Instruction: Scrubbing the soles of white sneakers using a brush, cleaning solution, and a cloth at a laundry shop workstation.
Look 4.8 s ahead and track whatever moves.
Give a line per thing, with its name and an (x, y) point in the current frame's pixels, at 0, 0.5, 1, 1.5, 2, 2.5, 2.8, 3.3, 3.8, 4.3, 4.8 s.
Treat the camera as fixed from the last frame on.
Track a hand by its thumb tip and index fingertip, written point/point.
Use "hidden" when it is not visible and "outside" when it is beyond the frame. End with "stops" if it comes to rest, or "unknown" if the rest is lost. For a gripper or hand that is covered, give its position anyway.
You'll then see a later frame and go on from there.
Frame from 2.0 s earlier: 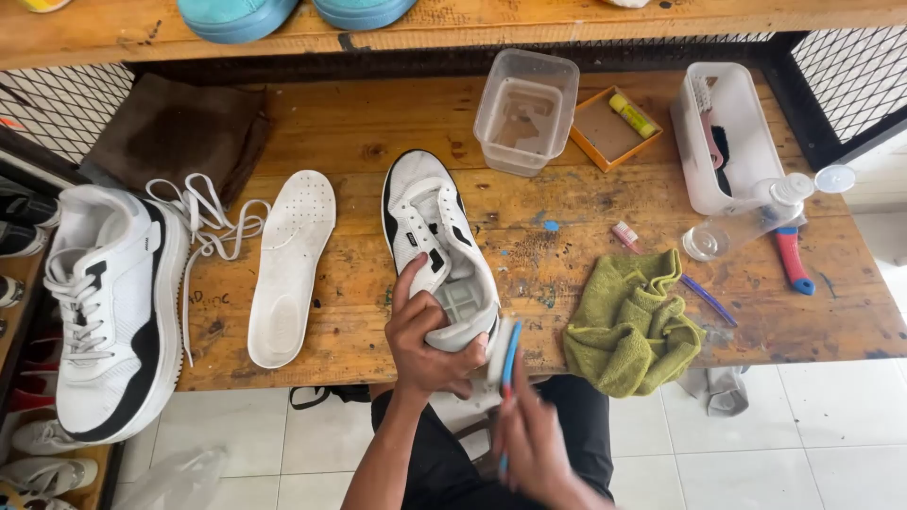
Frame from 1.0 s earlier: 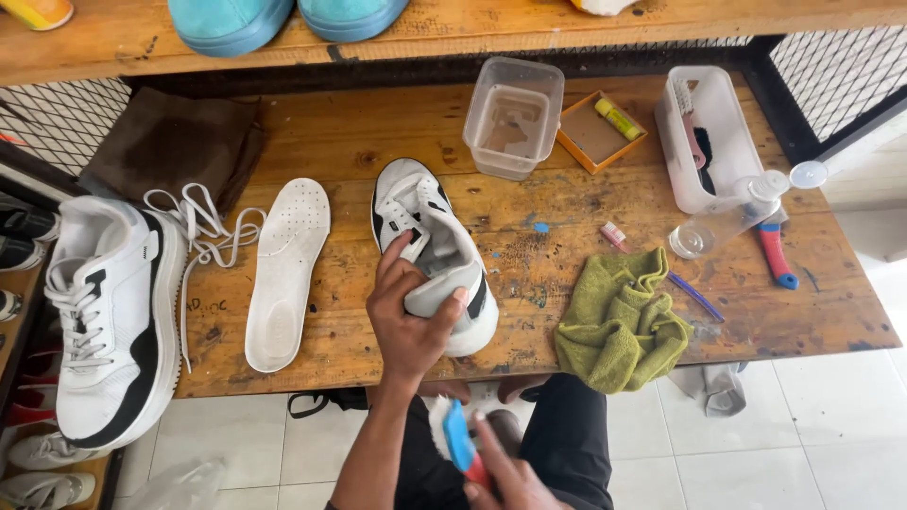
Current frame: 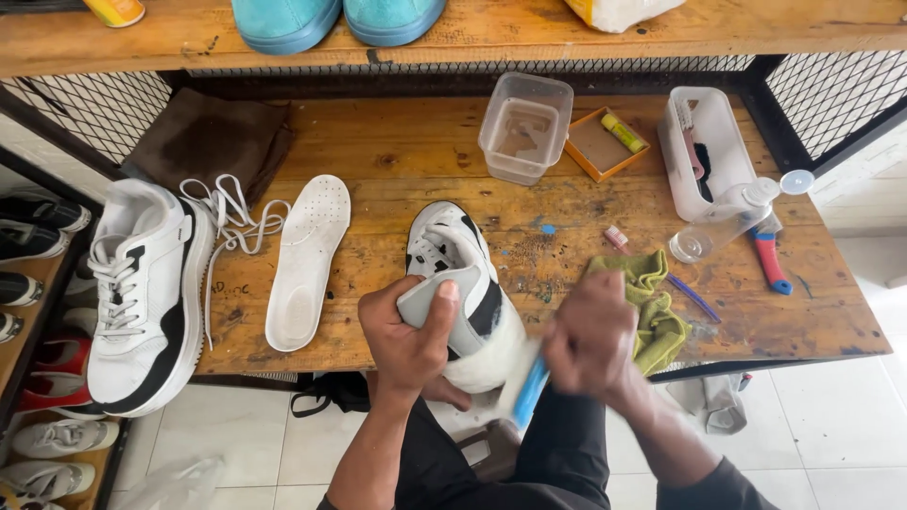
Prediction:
unlaced white and black sneaker: (459, 290) (465, 293) (471, 283) (462, 241) (461, 240) (459, 248) (455, 249) (453, 247) (452, 250) (452, 257) (447, 257)
blue and red scrub brush with white bristles: (533, 378) (555, 315) (533, 392) (544, 310) (552, 296) (525, 342) (526, 343) (533, 309) (531, 310) (514, 367) (516, 349)
left hand: (447, 285)/(440, 322) (461, 290)/(452, 328) (487, 289)/(467, 321) (530, 257)/(508, 286) (518, 267)/(505, 291) (512, 273)/(489, 305) (500, 276)/(476, 307) (497, 277)/(476, 310) (491, 284)/(466, 316) (475, 281)/(453, 315) (463, 282)/(446, 318)
right hand: (550, 322)/(575, 351) (576, 266)/(597, 298) (552, 333)/(576, 358) (573, 269)/(586, 293) (586, 258)/(594, 280) (545, 296)/(564, 323) (544, 293)/(561, 320) (552, 263)/(567, 286) (549, 268)/(563, 290) (530, 314)/(548, 338) (538, 287)/(553, 313)

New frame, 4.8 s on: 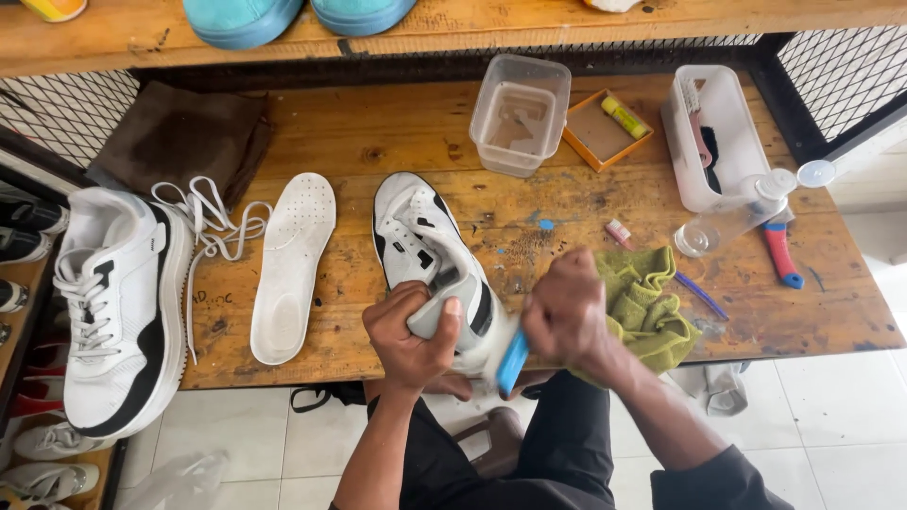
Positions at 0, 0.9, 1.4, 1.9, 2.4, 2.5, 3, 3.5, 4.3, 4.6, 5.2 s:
unlaced white and black sneaker: (435, 266) (451, 257) (450, 256) (453, 261) (451, 262) (453, 264) (450, 264) (449, 262) (464, 264) (495, 265) (501, 264)
blue and red scrub brush with white bristles: (513, 356) (542, 332) (557, 314) (521, 367) (540, 341) (518, 374) (532, 351) (550, 327) (606, 336) (607, 320) (607, 322)
left hand: (453, 293)/(437, 331) (475, 256)/(471, 301) (469, 265)/(467, 307) (471, 268)/(468, 312) (468, 274)/(461, 315) (468, 274)/(463, 314) (463, 273)/(459, 313) (459, 269)/(456, 307) (552, 347)/(510, 321) (575, 276)/(531, 284) (568, 257)/(536, 279)
right hand: (535, 290)/(551, 315) (589, 292)/(595, 323) (605, 278)/(611, 304) (557, 328)/(569, 343) (575, 292)/(585, 321) (551, 332)/(564, 348) (570, 301)/(580, 326) (591, 287)/(594, 316) (641, 296)/(639, 335) (654, 263)/(670, 304) (679, 269)/(678, 289)

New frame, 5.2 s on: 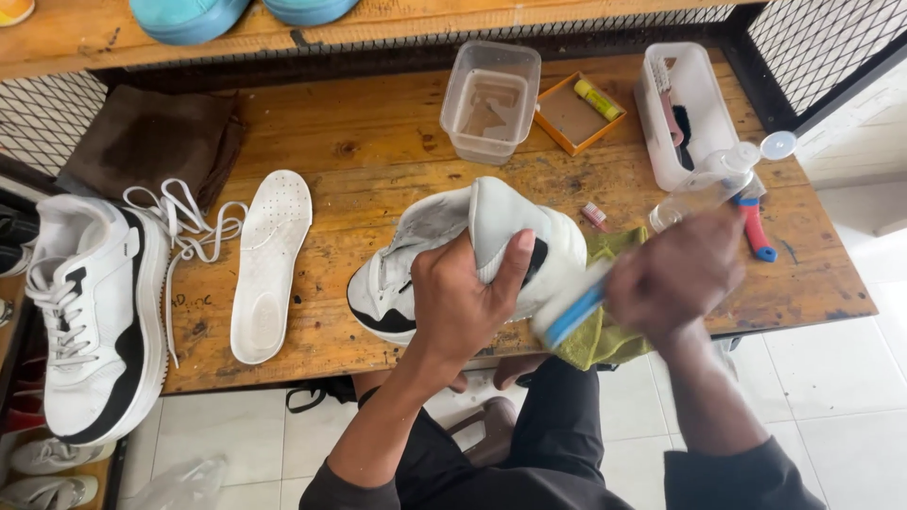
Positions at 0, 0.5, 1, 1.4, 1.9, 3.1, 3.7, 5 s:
unlaced white and black sneaker: (465, 252) (466, 261) (468, 265) (470, 266) (465, 276) (440, 285) (439, 285) (415, 281)
blue and red scrub brush with white bristles: (578, 306) (601, 295) (533, 353) (543, 352) (588, 308) (550, 298) (552, 284) (588, 285)
left hand: (528, 241)/(502, 266) (528, 253)/(498, 284) (543, 261)/(507, 291) (543, 268)/(510, 291) (541, 290)/(508, 311) (507, 345)/(480, 336) (496, 348)/(471, 337) (513, 356)/(473, 341)
right hand: (645, 249)/(645, 270) (642, 231)/(651, 270) (584, 310)/(583, 328) (579, 309)/(600, 326) (624, 236)/(647, 276) (573, 241)/(600, 267) (576, 238)/(601, 267) (583, 317)/(593, 299)

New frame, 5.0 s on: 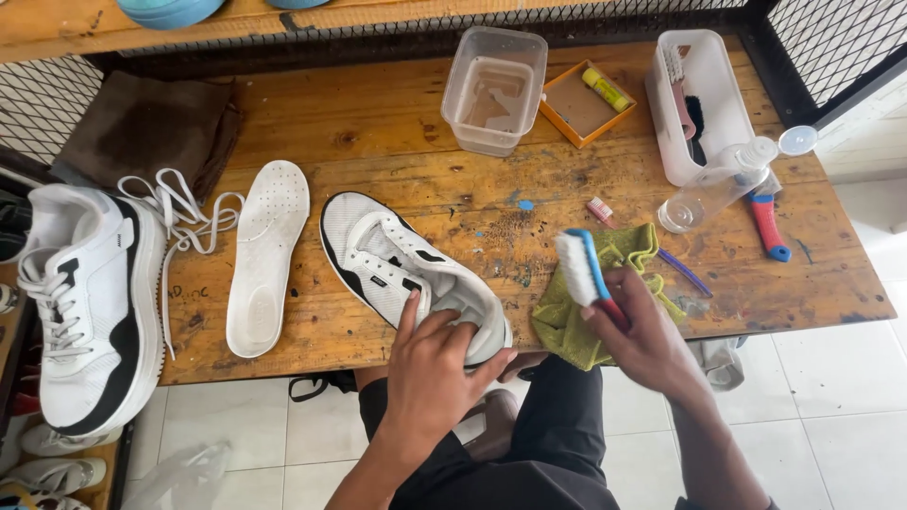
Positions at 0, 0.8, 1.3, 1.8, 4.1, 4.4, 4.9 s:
unlaced white and black sneaker: (414, 275) (414, 272) (397, 280) (402, 286) (413, 271) (410, 276) (449, 285)
blue and red scrub brush with white bristles: (591, 283) (529, 203) stops
green cloth: (592, 303) (592, 303) (600, 302) (522, 327) (528, 339) (517, 324) (529, 276)
left hand: (513, 353)/(472, 336) (526, 341)/(481, 320) (457, 325)/(432, 298) (456, 348)/(430, 318) (451, 331)/(436, 307) (456, 346)/(450, 321) (430, 325)/(429, 309)
right hand: (586, 313)/(597, 296) (546, 216)/(545, 194) (586, 363)/(566, 297) (583, 257)/(608, 229) (466, 403)/(491, 353) (511, 328)/(523, 306) (523, 251)/(537, 233)

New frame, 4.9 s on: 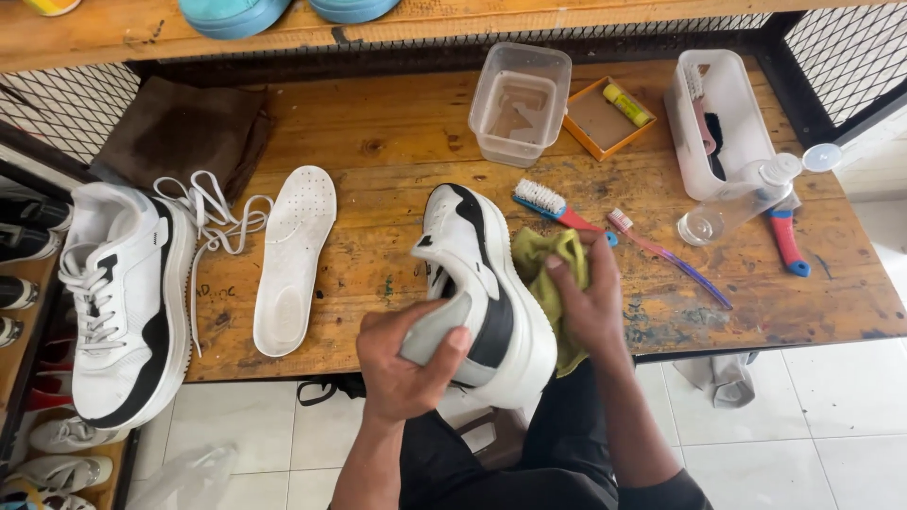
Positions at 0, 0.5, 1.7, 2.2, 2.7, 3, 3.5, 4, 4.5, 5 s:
unlaced white and black sneaker: (479, 292) (476, 268) (483, 236) (437, 241) (423, 242) (432, 234) (438, 235) (439, 246) (430, 271) (406, 247)
blue and red scrub brush with white bristles: (560, 211) (560, 211) (560, 211) (560, 211) (560, 211) (560, 211) (586, 220) (568, 211) (607, 200) (542, 295)
green cloth: (553, 286) (586, 271) (632, 322) (571, 322) (601, 299) (596, 308) (625, 287) stops
left hand: (461, 331)/(459, 315) (431, 255)/(448, 261) (486, 258)/(446, 223) (509, 226)/(460, 227) (541, 225)/(505, 213) (560, 219)/(522, 216) (568, 223)/(525, 216) (527, 266)/(501, 239) (534, 279)/(498, 264) (516, 267)/(485, 269)
right hand: (545, 261)/(558, 244) (507, 355)/(521, 281) (526, 349)/(521, 298) (491, 366)/(482, 309) (655, 292)/(631, 258) (615, 339)/(612, 256) (603, 226)/(599, 211) (583, 231)/(586, 218) (620, 186)/(621, 208) (559, 246)/(578, 264)

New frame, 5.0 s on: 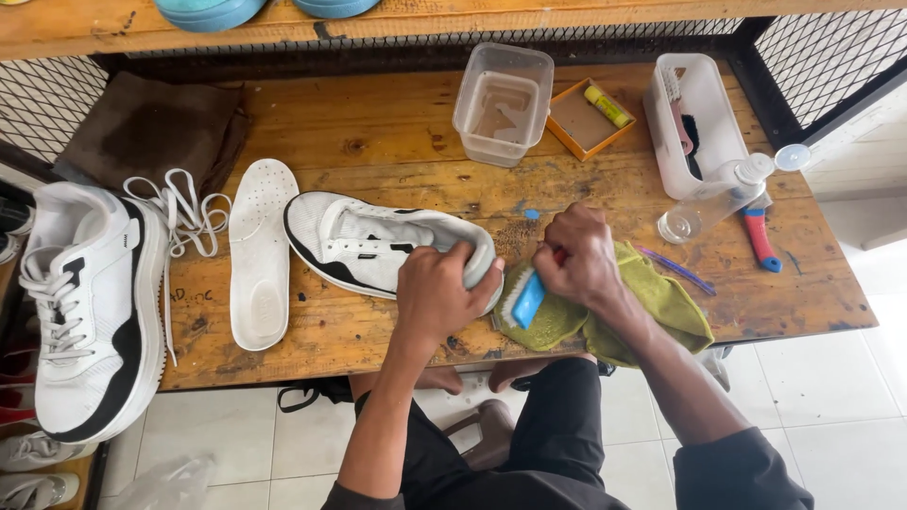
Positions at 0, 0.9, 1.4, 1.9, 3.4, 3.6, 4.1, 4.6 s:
blue and red scrub brush with white bristles: (527, 293) (509, 277) (503, 290) (496, 298) (520, 256) (508, 281) (500, 297) (506, 284)
right hand: (541, 245)/(559, 263) (530, 249)/(541, 262) (523, 248)/(535, 262) (522, 253)/(529, 267) (531, 241)/(537, 247) (520, 253)/(528, 262) (515, 260)/(526, 269) (526, 248)/(537, 260)

